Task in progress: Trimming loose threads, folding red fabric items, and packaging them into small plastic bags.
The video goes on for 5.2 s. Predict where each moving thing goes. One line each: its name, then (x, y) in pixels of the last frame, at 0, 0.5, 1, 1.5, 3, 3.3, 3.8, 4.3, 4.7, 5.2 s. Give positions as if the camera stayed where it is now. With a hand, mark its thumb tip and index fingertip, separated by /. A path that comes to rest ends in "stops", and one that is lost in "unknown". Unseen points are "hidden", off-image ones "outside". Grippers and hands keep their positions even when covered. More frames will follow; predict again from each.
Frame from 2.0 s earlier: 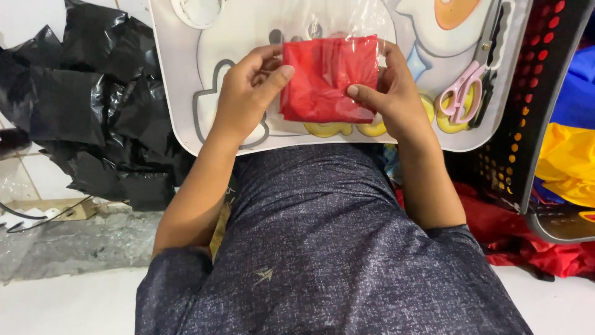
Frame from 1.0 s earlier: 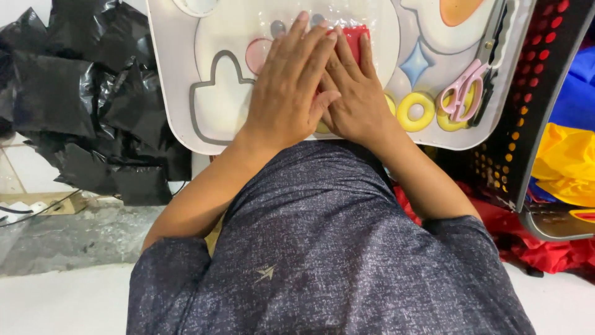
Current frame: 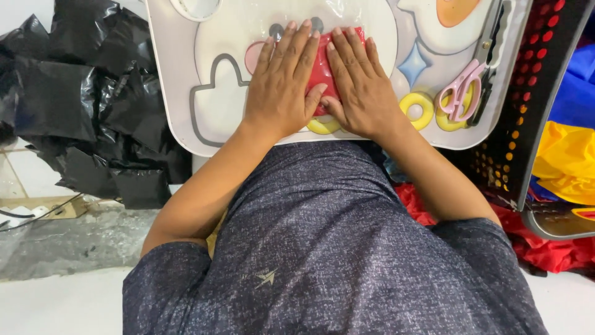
folded red fabric in clear plastic bag: (322, 70) (321, 69) (323, 75) (331, 81) (321, 17) (321, 14) (315, 15) (312, 19) (313, 20) (312, 15)
left hand: (324, 83)/(316, 32) (325, 82)/(316, 32) (320, 87)/(312, 35) (281, 157)/(299, 55) (268, 14)/(259, 1) (270, 11)/outside (250, 3)/outside (305, 12)/outside (304, 12)/outside (305, 15)/outside
right hand: (319, 97)/(330, 43) (318, 110)/(328, 45) (351, 115)/(333, 75) (362, 103)/(356, 54) (360, 39)/(364, 27) (361, 37)/(367, 21) (307, 42)/outside (307, 44)/outside (306, 43)/outside (312, 43)/outside

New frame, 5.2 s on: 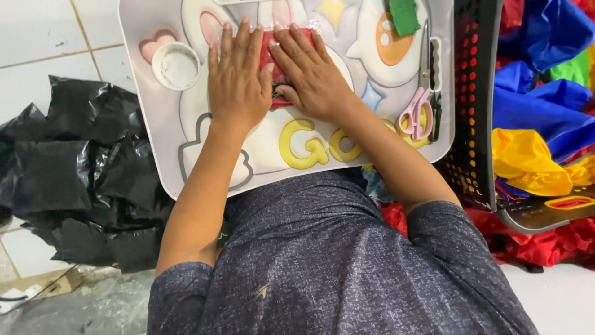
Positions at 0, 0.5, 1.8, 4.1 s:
folded red fabric in clear plastic bag: (272, 67) (277, 64) (290, 68) (308, 80)
left hand: (268, 67)/(257, 26) (269, 67)/(260, 25) (277, 74)/(262, 27) (276, 91)/(242, 40)

